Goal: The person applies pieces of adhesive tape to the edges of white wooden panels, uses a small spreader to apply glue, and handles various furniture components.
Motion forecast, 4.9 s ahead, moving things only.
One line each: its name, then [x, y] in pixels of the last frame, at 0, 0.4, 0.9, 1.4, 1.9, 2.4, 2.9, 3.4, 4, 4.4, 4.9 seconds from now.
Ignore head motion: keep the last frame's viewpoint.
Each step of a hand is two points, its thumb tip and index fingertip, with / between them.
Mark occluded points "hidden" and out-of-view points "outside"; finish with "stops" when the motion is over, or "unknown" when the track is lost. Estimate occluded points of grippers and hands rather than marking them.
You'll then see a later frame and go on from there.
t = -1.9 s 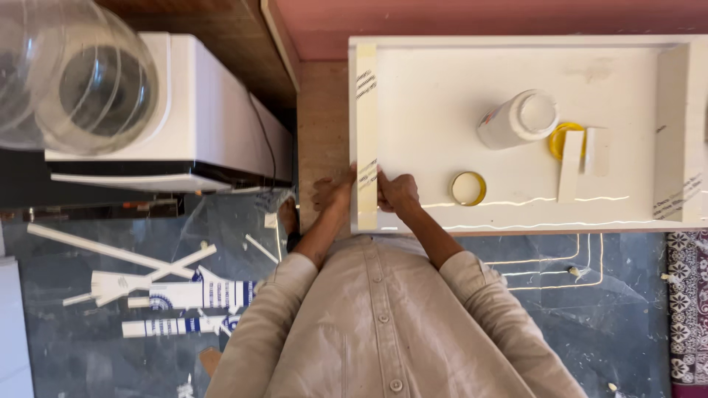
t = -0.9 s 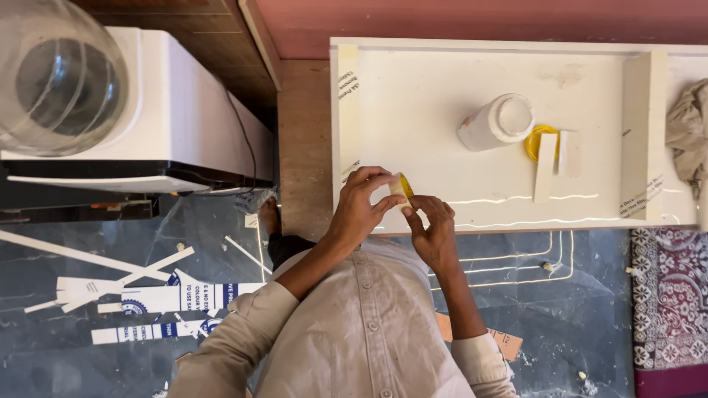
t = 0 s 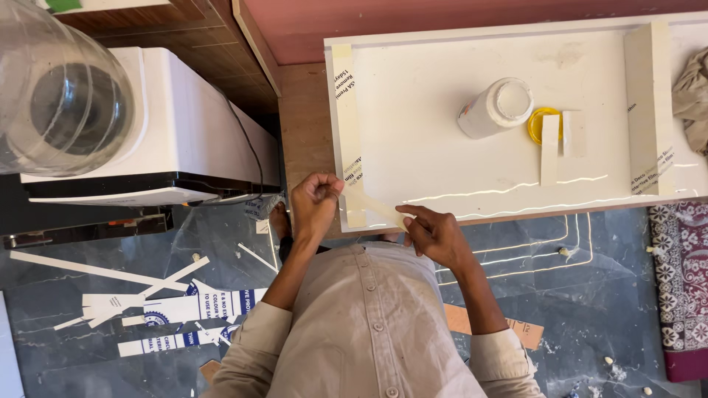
masking tape roll: [409, 221] [405, 218] [409, 224] [419, 201] [437, 184] stops
piece of masking tape: hidden hidden hidden [362, 209] [360, 192] [349, 179] [353, 158] stops
left hand: [341, 183]/[340, 182] [387, 220]/[378, 195] [391, 220]/[391, 211] [381, 210]/[360, 203] [355, 197]/[341, 186] [348, 181]/[333, 171] [338, 154]/[330, 160] [338, 153]/[330, 157] [339, 152]/[332, 159] [343, 153]/[346, 160] [347, 154]/[337, 169]
right hand: [405, 220]/[399, 209] [404, 213]/[406, 207] [405, 218]/[402, 213] [414, 194]/[411, 185] [394, 181]/[397, 174] [370, 172]/[371, 177] [374, 153]/[376, 156] [374, 151]/[374, 156] [375, 149]/[372, 156] [365, 152]/[361, 163] [361, 154]/[372, 183]

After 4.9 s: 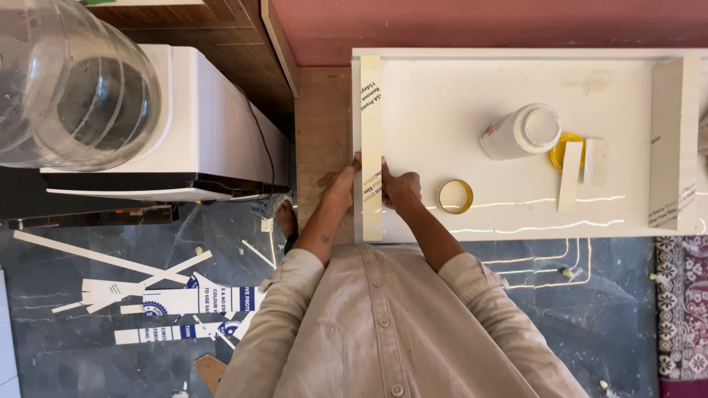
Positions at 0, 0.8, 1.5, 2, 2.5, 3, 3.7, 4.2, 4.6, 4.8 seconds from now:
masking tape roll: [455, 197] [455, 197] [408, 203] [428, 208] [432, 208] [426, 207] [425, 211] [430, 196] [459, 190] [458, 196]
piece of masking tape: hidden hidden hidden hidden hidden hidden hidden [390, 199] [376, 188] [376, 182]
left hand: [363, 154]/[352, 168] [380, 161]/[349, 123] [395, 180]/[393, 181] [374, 175]/[374, 179] [413, 211]/[412, 191] [411, 205]/[404, 197] [416, 204]/[407, 206] [409, 204]/[398, 194] [385, 193]/[372, 183] [379, 183]/[366, 173]
right hand: [378, 156]/[386, 186] [447, 216]/[453, 194] [421, 223]/[418, 206] [421, 214]/[423, 189] [427, 213]/[419, 196] [425, 206]/[423, 196] [424, 207]/[424, 202] [434, 192]/[432, 185] [427, 192]/[436, 175] [401, 176]/[398, 177]

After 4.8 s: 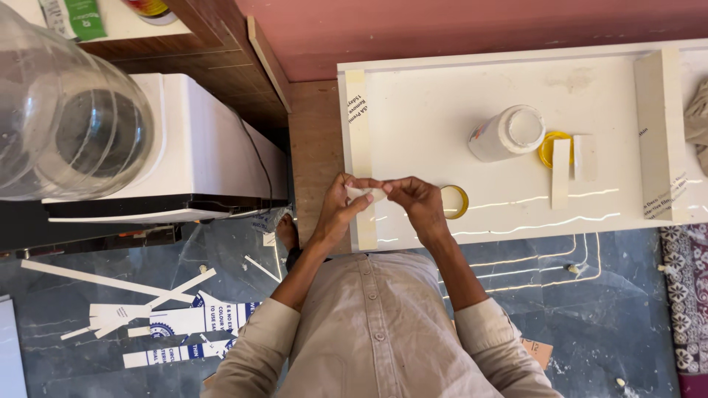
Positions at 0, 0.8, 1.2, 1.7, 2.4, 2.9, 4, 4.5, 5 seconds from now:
masking tape roll: [451, 202] [451, 202] [451, 202] [451, 202] [451, 202] [447, 196] [395, 214] [423, 221] [417, 222]
piece of masking tape: [366, 193] [359, 151] [359, 151] [361, 155] [362, 155] hidden hidden hidden hidden
left hand: [368, 194]/[355, 185] [346, 149]/[338, 153] [346, 148]/[339, 154] [351, 151]/[351, 155] [351, 149]/[335, 174] [367, 148]/[342, 127] [374, 190]/[374, 191] [362, 180]/[362, 179] [406, 214]/[387, 207]
right hand: [390, 186]/[388, 187] [373, 144]/[375, 152] [374, 145]/[373, 152] [372, 158]/[376, 162] [367, 151]/[380, 175] [465, 195]/[467, 191] [407, 228]/[403, 189] [414, 217]/[413, 209] [417, 219]/[413, 214]

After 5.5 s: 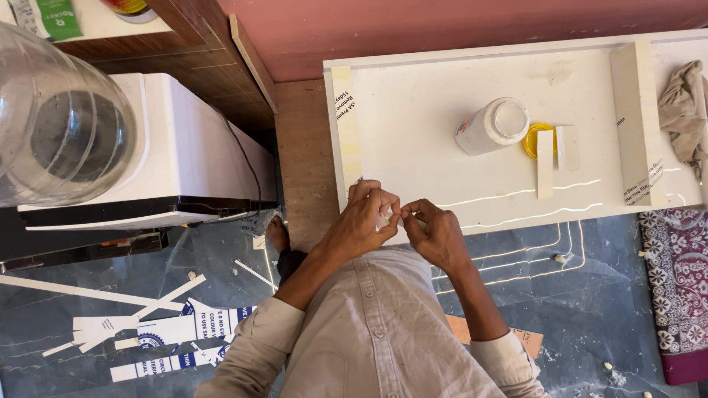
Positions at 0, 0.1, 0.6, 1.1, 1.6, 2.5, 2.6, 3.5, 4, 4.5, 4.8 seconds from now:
masking tape roll: [409, 224] [407, 228] [434, 188] stops
piece of masking tape: hidden hidden [357, 190] [340, 174] [339, 152] [347, 136] [347, 135] [351, 139] [351, 140] hidden hidden
left hand: [394, 220]/[384, 209] [396, 223]/[390, 211] [359, 199]/[345, 186] [333, 180]/[322, 169] [327, 160]/[320, 151] [334, 133]/[329, 137] [334, 133]/[327, 137] [339, 135]/[340, 145] [331, 145]/[313, 159] [357, 137]/[323, 109] [372, 137]/[349, 106]
right hand: [408, 213]/[409, 211] [408, 212]/[404, 214] [413, 197]/[417, 167] [372, 167]/[369, 171] [369, 146]/[367, 155] [361, 131]/[362, 137] [361, 131]/[362, 137] [361, 133]/[362, 148] [356, 138]/[371, 160] [443, 189]/[443, 188] [425, 213]/[426, 204]

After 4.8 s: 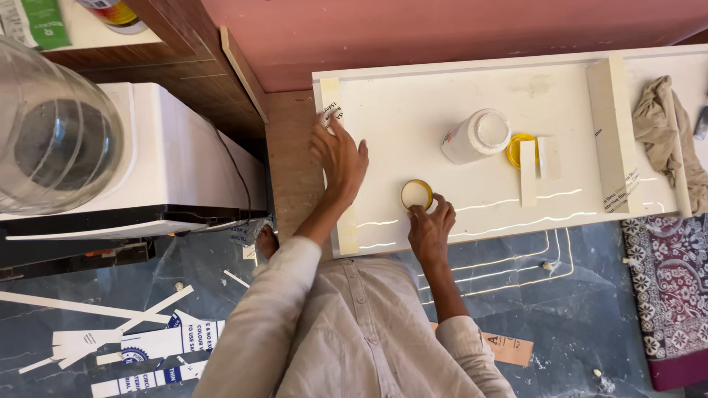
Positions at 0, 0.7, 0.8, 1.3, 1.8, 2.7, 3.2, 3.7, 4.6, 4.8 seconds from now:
masking tape roll: [416, 196] [379, 214] [391, 221] [405, 219] [402, 225] [425, 203] stops
piece of masking tape: hidden hidden hidden hidden hidden [344, 190] [335, 128] [338, 126] [334, 127] hidden
left hand: [359, 144]/[335, 114] [359, 186]/[356, 185] [351, 184]/[350, 183] [388, 222]/[381, 199] [391, 217]/[389, 213] [342, 195]/[328, 185] [321, 125]/[322, 129] [325, 124]/[320, 129] [325, 126]/[292, 144] [325, 114]/[303, 116]
right hand: [412, 219]/[413, 210] [389, 230]/[384, 225] [392, 228]/[390, 217] [402, 218]/[401, 210] [403, 217]/[400, 217] [366, 183]/[366, 188] [351, 122]/[352, 131] [352, 122]/[353, 130] [340, 126]/[356, 147] [352, 130]/[358, 151]

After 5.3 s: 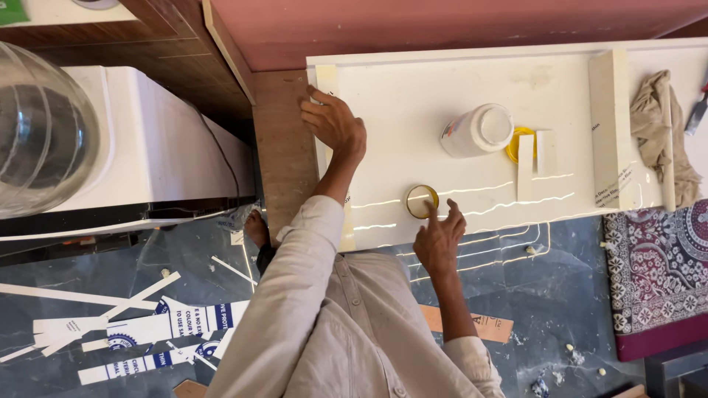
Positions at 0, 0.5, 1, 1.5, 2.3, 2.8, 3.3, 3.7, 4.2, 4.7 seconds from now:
masking tape roll: [421, 201] [395, 200] [404, 225] [413, 218] [389, 240] [392, 241] [410, 213] [422, 193] stops
piece of masking tape: hidden hidden hidden hidden hidden [353, 228] [337, 206] [333, 177] [325, 114] [334, 94]
left hand: [350, 114]/[313, 87] [384, 205]/[380, 190] [336, 194]/[336, 194] [391, 233]/[376, 215] [379, 239]/[369, 239] [374, 230]/[354, 218] [335, 220]/[327, 203] [331, 188]/[321, 174] [326, 110]/[307, 115] [318, 92]/[313, 98]
right hand: [424, 227]/[429, 206] [394, 225]/[398, 218] [398, 235]/[399, 208] [402, 231]/[397, 220] [392, 230]/[386, 233] [391, 220]/[383, 220] [399, 197]/[412, 175] [357, 163]/[357, 169] [350, 106]/[351, 114] [352, 90]/[355, 93]

